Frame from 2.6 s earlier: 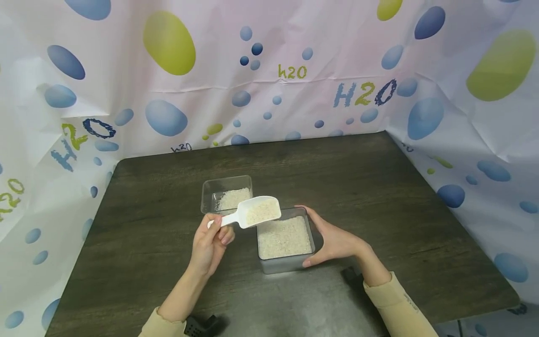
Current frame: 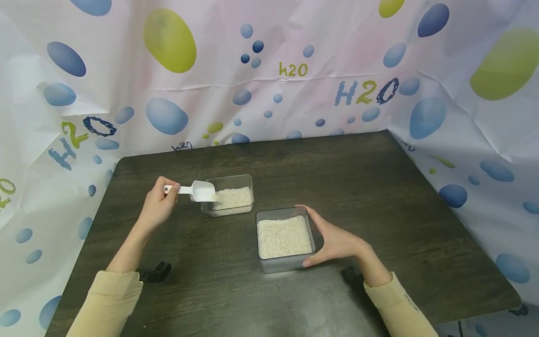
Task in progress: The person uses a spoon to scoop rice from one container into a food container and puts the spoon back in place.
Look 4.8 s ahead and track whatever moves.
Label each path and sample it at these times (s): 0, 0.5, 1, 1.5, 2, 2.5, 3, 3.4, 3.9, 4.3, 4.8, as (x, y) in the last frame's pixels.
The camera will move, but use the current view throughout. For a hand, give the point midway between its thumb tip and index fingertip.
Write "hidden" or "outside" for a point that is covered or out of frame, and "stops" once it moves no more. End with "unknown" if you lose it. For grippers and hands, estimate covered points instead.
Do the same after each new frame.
white plastic scoop: (196, 191) (203, 194) (210, 193) (233, 198) (255, 216) (260, 220) (268, 229) (270, 231) (272, 227) (271, 229) (265, 224)
left hand: (176, 186) (193, 191) (198, 193) (213, 198) (235, 212) (249, 217) (258, 223) (255, 223) (255, 221) (246, 225) (238, 224)

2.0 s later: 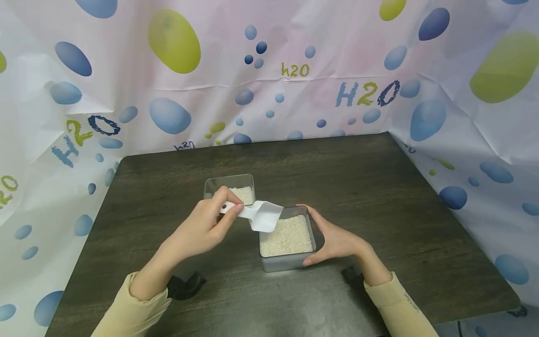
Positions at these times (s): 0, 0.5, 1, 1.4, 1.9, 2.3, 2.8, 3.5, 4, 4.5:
white plastic scoop: (258, 214) (263, 218) (270, 228) (272, 230) (274, 226) (273, 227) (267, 222) (251, 211) (221, 186) (215, 187)
left hand: (239, 209) (252, 215) (260, 222) (257, 221) (257, 220) (248, 224) (240, 223) (222, 211) (192, 190) (190, 189)

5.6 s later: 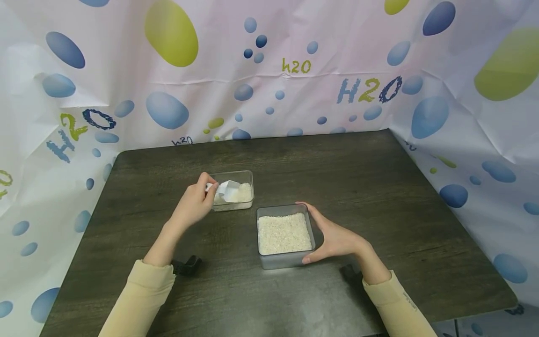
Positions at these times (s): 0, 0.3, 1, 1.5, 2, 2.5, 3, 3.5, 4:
white plastic scoop: (225, 190) (229, 185) (252, 202) (268, 219) stops
left hand: (215, 186) (222, 190) (227, 205) (258, 222) (263, 223) (255, 218) (250, 215) (243, 220) (239, 221)

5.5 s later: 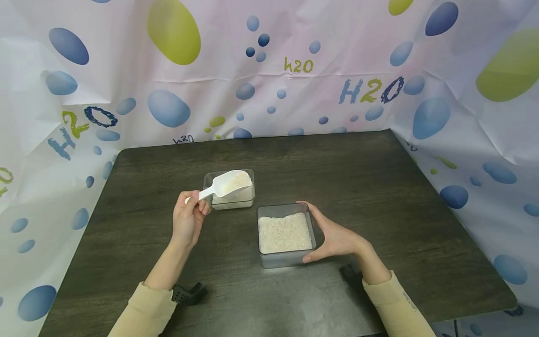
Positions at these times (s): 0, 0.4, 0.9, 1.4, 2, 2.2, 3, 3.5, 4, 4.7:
white plastic scoop: (221, 186) (214, 187) (216, 190) (218, 190) (219, 187) (220, 188) (246, 195) (263, 219) (274, 224) (268, 221)
left hand: (195, 194) (190, 195) (193, 194) (198, 188) (211, 181) (214, 182) (225, 191) (253, 215) (266, 223) (261, 214)

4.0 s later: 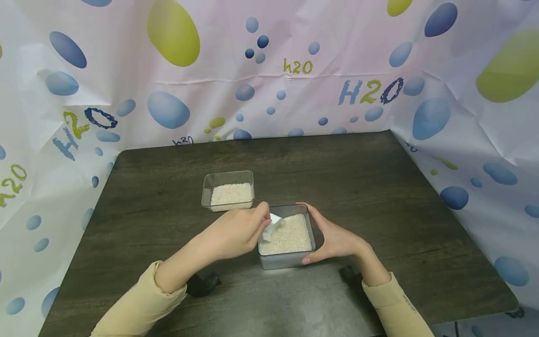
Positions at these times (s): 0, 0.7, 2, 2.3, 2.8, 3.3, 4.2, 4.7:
white plastic scoop: (273, 225) (267, 221) (271, 221) (271, 221) (266, 217) (262, 214) (221, 184) (217, 186)
left hand: (265, 223) (259, 214) (251, 214) (248, 215) (240, 216) (234, 216) (194, 190) (193, 192)

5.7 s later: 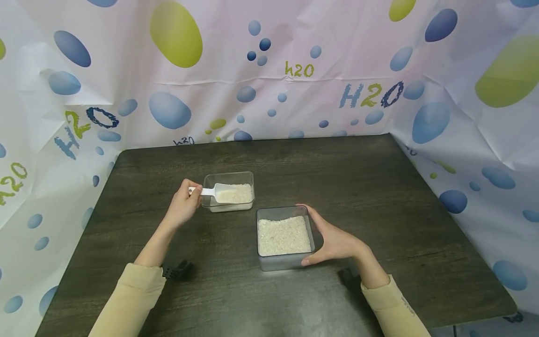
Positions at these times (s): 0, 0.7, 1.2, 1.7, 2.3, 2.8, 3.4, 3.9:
white plastic scoop: (217, 192) (211, 188) (218, 188) (239, 198) (257, 215) (268, 226) (267, 229) (271, 230)
left hand: (199, 188) (201, 182) (206, 184) (220, 194) (242, 210) (260, 220) stops

